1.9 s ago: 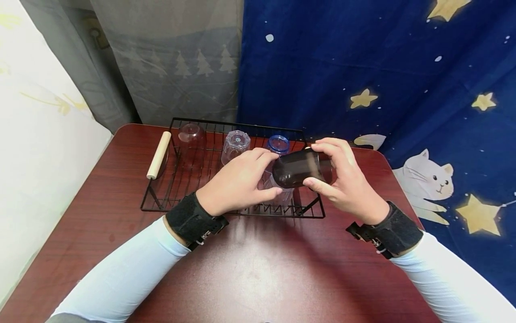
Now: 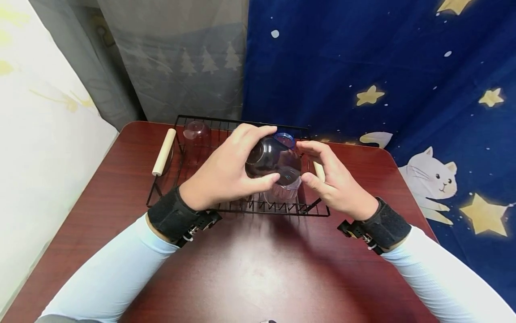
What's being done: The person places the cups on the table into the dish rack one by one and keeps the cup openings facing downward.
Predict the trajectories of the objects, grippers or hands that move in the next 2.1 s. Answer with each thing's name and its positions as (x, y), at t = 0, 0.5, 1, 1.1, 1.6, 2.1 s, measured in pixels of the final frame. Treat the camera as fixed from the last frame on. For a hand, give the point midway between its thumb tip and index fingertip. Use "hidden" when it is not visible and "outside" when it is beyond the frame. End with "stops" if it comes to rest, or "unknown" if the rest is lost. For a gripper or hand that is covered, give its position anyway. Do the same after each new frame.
dark smoky rounded glass cup: (272, 159) (231, 148) (204, 153) (202, 158) (193, 169) (194, 176)
left hand: (282, 153) (240, 135) (212, 143) (209, 146) (201, 159) (201, 166)

